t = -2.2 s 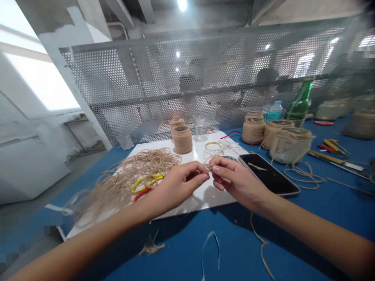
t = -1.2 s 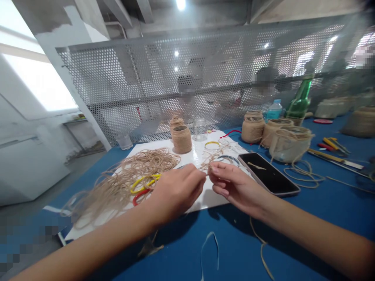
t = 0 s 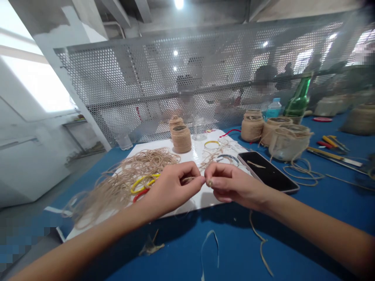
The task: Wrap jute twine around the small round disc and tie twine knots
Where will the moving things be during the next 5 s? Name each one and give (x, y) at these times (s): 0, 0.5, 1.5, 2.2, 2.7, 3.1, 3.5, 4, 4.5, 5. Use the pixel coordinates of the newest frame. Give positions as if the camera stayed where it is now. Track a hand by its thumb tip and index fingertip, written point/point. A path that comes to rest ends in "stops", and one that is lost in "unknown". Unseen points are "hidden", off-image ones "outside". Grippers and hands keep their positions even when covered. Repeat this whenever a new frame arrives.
small jute twine ball with loose strand: (209, 183) (206, 173) (209, 172) (207, 174) (207, 185) (212, 169) (208, 184) (208, 185) (209, 171) (208, 181)
left hand: (204, 179)/(196, 188) (203, 189)/(203, 188) (203, 186)/(202, 188) (205, 191)/(202, 195) (207, 184)/(202, 189) (206, 177)/(206, 178) (207, 182)/(201, 191) (206, 178)/(197, 189) (208, 188)/(201, 197) (207, 185)/(199, 195)
right hand: (212, 181)/(212, 183) (208, 173)/(211, 178) (212, 170)/(214, 175) (210, 175)/(212, 180) (207, 190)/(209, 195) (214, 170)/(217, 174) (208, 185)/(211, 190) (211, 183)/(213, 185) (212, 171)/(214, 176) (211, 179)/(213, 184)

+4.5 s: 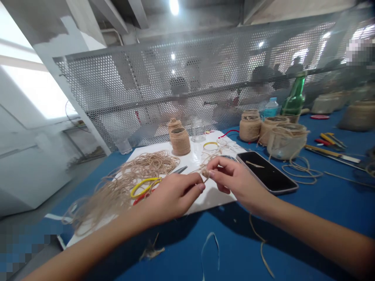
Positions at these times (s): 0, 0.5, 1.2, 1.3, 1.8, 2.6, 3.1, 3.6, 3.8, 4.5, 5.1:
small jute twine ball with loose strand: (205, 173) (204, 183) (204, 190) (206, 189) (210, 188) (204, 177) (207, 177) (207, 170) (205, 194) (203, 181) (203, 206)
left hand: (204, 190)/(198, 199) (203, 187)/(195, 198) (202, 184)/(198, 193) (204, 190)/(200, 194) (206, 198)/(206, 197) (200, 184)/(203, 184) (200, 185)/(206, 180) (197, 177)/(197, 182) (201, 185)/(196, 194) (201, 195)/(204, 190) (201, 189)/(194, 197)
right hand: (208, 173)/(210, 177) (208, 181)/(209, 186) (206, 189)/(208, 193) (206, 188)/(208, 192) (209, 191)/(210, 195) (207, 175)/(206, 187) (208, 178)/(214, 184) (211, 172)/(215, 178) (209, 196)/(209, 200) (205, 181)/(212, 188) (208, 204)/(210, 209)

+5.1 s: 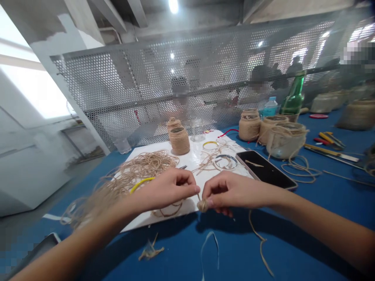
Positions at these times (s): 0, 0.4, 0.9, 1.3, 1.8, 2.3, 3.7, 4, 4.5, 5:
small jute twine ball with loose strand: (203, 205) (203, 174) (200, 206) (204, 172) (204, 172) (203, 175) (205, 172) (203, 177) stops
left hand: (201, 189)/(194, 196) (198, 190)/(196, 194) (201, 186)/(192, 196) (197, 187)/(199, 177) (201, 179)/(202, 172) (197, 181)/(198, 183) (200, 176)/(200, 173) (199, 180)/(205, 165) (197, 183)/(201, 176) (198, 188)/(196, 180)
right hand: (207, 204)/(209, 209) (205, 177)/(211, 183) (204, 205)/(210, 209) (207, 174)/(211, 182) (208, 175)/(210, 183) (204, 181)/(201, 189) (207, 176)/(204, 175) (205, 177)/(199, 181) (204, 179)/(203, 180) (203, 180)/(201, 187)

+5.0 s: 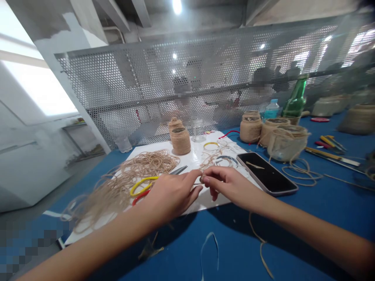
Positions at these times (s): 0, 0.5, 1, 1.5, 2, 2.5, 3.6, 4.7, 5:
small jute twine ball with loose strand: (203, 179) (201, 188) (200, 182) (205, 173) (200, 182) (203, 179) (206, 170) (207, 169) (202, 178)
left hand: (199, 188)/(197, 180) (197, 181)/(191, 178) (199, 173)/(193, 182) (196, 179)/(193, 189) (197, 195)/(196, 197) (193, 178)/(180, 184) (196, 193)/(192, 195) (195, 195)/(195, 198) (198, 199)/(197, 204)
right hand: (205, 180)/(203, 187) (203, 188)/(198, 192) (205, 183)/(203, 177) (210, 172)/(211, 171) (206, 183)/(206, 184) (206, 178)/(208, 178) (209, 170)/(212, 170) (211, 166)/(214, 169) (207, 178)/(207, 178)

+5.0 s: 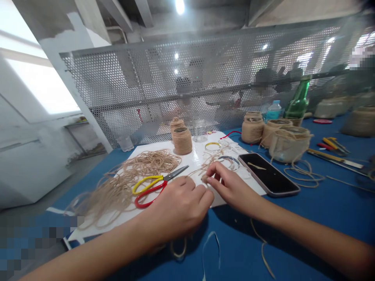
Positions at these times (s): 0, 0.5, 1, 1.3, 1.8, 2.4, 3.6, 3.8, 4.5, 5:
small jute twine ball with loose strand: (205, 178) (200, 207) (228, 156) (231, 144) (218, 158) (218, 166) (211, 178) (213, 173) (220, 159) (222, 155)
left hand: (201, 198)/(199, 203) (180, 166)/(184, 165) (169, 163)/(171, 166) (175, 178)/(176, 182) (192, 214)/(195, 213) (179, 180)/(174, 187) (168, 156)/(167, 164) (172, 162)/(170, 170) (184, 172)/(177, 181) (188, 176)/(181, 185)
right hand: (210, 178)/(209, 178) (207, 203)/(204, 205) (229, 158)/(226, 161) (234, 145)/(233, 145) (222, 157)/(223, 158) (218, 169)/(218, 171) (214, 179)/(214, 172) (218, 173)/(219, 167) (226, 160)/(225, 149) (228, 155)/(229, 148)

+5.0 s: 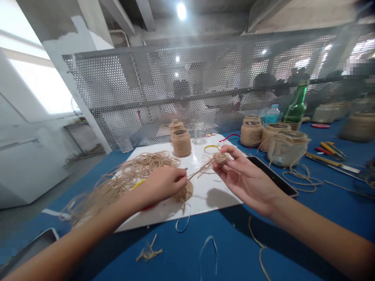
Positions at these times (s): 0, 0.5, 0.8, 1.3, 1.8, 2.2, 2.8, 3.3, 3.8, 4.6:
small jute twine ball with loose strand: (220, 158) (223, 159) (221, 160) (221, 159) (208, 177) (203, 189) (202, 189) (213, 169) (213, 171) (209, 179)
left hand: (187, 179)/(179, 188) (195, 191)/(186, 198) (194, 191)/(186, 198) (194, 197)/(188, 202) (220, 250)/(215, 251) (219, 238)/(220, 242) (178, 163)/(178, 173) (194, 184)/(185, 189) (201, 204)/(206, 193) (200, 200)/(214, 193)
right hand: (226, 159)/(227, 151) (228, 157)/(229, 153) (227, 159)/(228, 152) (226, 159)/(228, 153) (213, 174)/(211, 172) (206, 187)/(202, 188) (206, 185)/(205, 183) (217, 169)/(218, 165) (219, 170)/(219, 169) (215, 176)/(215, 177)

